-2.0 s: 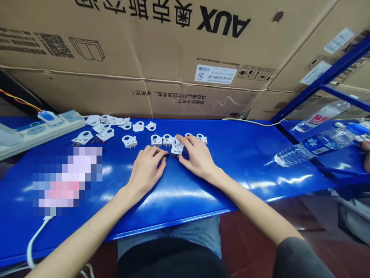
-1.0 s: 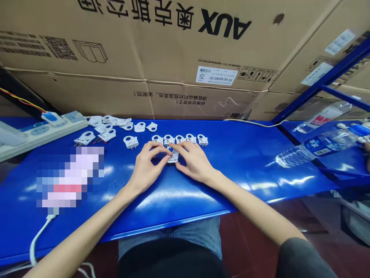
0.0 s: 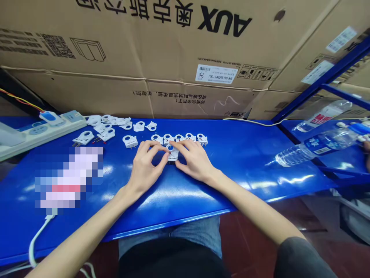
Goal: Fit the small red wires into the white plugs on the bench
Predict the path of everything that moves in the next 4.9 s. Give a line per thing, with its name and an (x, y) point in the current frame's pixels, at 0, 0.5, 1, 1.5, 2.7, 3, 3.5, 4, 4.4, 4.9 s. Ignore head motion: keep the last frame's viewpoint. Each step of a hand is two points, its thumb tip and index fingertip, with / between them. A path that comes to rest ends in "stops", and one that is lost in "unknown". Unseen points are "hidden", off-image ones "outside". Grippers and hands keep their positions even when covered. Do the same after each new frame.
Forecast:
white plug with ring handle: (172, 154) (172, 154) (172, 151) (144, 137) (144, 140) stops
white plug with ring handle: (130, 141) (130, 141) (130, 141) (130, 141) (159, 140) (175, 156) (172, 161) (170, 164) (169, 163) (173, 164)
small red wire: hidden hidden hidden (156, 168) hidden hidden hidden hidden (158, 160) hidden
left hand: (166, 152)/(168, 152) (166, 153)/(167, 151) (169, 158)/(171, 154) (146, 144)/(146, 140) (155, 148)/(157, 143) (170, 162)/(172, 158) (155, 161)/(157, 163) (153, 166)/(150, 167) (157, 164)/(159, 163) (165, 159)/(166, 160)
right hand: (177, 159)/(170, 143) (176, 159)/(170, 143) (177, 157)/(172, 141) (179, 153)/(174, 140) (177, 157)/(174, 135) (177, 164)/(168, 144) (175, 171)/(165, 151) (176, 171)/(161, 156) (174, 171)/(164, 152) (174, 172)/(169, 155)

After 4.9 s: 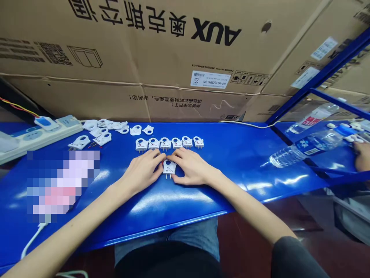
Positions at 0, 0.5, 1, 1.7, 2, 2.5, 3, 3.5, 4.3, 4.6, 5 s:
white plug with ring handle: (169, 166) (169, 166) (169, 165) (169, 167) (168, 167) (168, 167) (168, 166) (167, 167) (123, 142) (125, 147) (124, 146)
left hand: (161, 162)/(163, 162) (161, 162)/(163, 164) (160, 165)/(162, 164) (166, 162)/(168, 163) (165, 162)/(166, 163) (164, 163)/(167, 164) (157, 163)/(162, 165) (153, 158)/(159, 158) (135, 190)/(137, 179) (135, 191)/(136, 179) (138, 192)/(138, 176)
right hand: (171, 175)/(166, 158) (172, 174)/(166, 159) (171, 174)/(167, 157) (167, 176)/(167, 161) (167, 177)/(167, 160) (168, 177)/(166, 161) (168, 176)/(166, 161) (168, 177)/(165, 160) (121, 151)/(121, 136) (122, 156)/(122, 140) (154, 182)/(151, 160)

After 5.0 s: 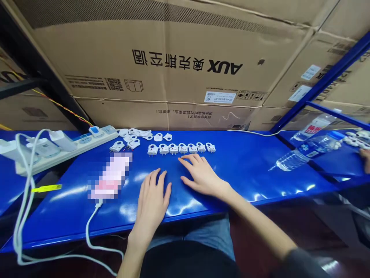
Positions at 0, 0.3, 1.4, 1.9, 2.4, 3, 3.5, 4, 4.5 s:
white plug with ring handle: (210, 148) (210, 148) (210, 148) (210, 148) (210, 148) (210, 148) (211, 146) (201, 167) (180, 177)
left hand: (169, 182)/(167, 171) (178, 182)/(173, 166) (179, 180)/(172, 163) (152, 172)/(160, 156) (172, 171)/(167, 158) (181, 184)/(176, 168) (181, 183)/(176, 169) (180, 183)/(177, 171) (176, 182)/(176, 182)
right hand: (181, 175)/(177, 158) (200, 179)/(202, 163) (209, 171)/(208, 156) (217, 172)/(208, 154) (202, 168)/(199, 155) (195, 179)/(192, 164) (215, 157)/(214, 146) (202, 173)/(202, 169) (185, 184)/(182, 179)

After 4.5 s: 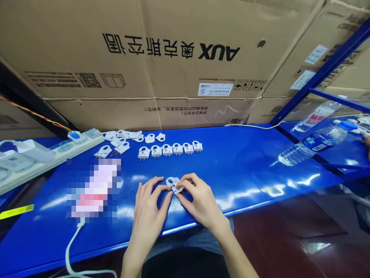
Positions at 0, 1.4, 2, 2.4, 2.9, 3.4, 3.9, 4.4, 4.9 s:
white plug with ring handle: (198, 146) (198, 146) (200, 147) (177, 176) (172, 186) (172, 186) (198, 143) stops
white plug with ring handle: (175, 185) (210, 143) stops
right hand: (179, 193)/(176, 188) (211, 146)/(213, 145) (203, 152)/(202, 148) (185, 181)/(180, 178) (179, 192)/(176, 191) (179, 190)/(177, 188) (200, 151)/(198, 149) (202, 148)/(201, 147) (202, 150)/(201, 147)

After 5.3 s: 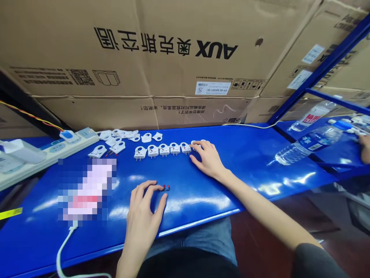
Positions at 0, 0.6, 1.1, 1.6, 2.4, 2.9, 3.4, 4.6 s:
white plug with ring handle: (175, 148) (175, 148) (175, 148) (175, 148) (175, 148) (175, 148) (175, 148) (166, 179)
white plug with ring handle: (186, 148) (177, 165) (169, 186) (171, 176) (187, 146) stops
left hand: (164, 193)/(163, 189) (164, 193)/(163, 188) (166, 194)/(166, 192) (163, 193)/(164, 194) (165, 194)/(163, 193) (165, 193)/(163, 191) (165, 193)/(163, 190) (162, 192)/(160, 182)
right hand: (192, 155)/(190, 146) (185, 170)/(180, 168) (178, 188)/(172, 186) (181, 178)/(174, 176) (188, 149)/(188, 147) (188, 149)/(188, 147) (182, 156)/(179, 149) (175, 185)/(171, 184)

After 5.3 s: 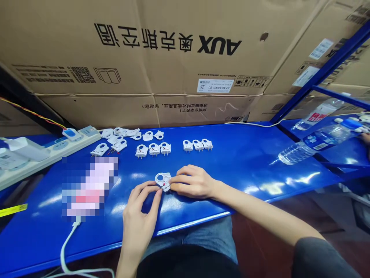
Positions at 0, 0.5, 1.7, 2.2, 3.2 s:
white plug with ring handle: (165, 148) (165, 148) (166, 164) (156, 179) (169, 148)
white plug with ring handle: (163, 181) (178, 147) stops
left hand: (160, 190)/(161, 190) (164, 192)/(164, 192) (164, 190)/(159, 182) (156, 189)/(156, 187) (162, 191)/(163, 194)
right hand: (174, 189)/(170, 188) (183, 150)/(180, 147) (172, 168)/(170, 168) (170, 184)/(165, 184) (174, 152)/(171, 152)

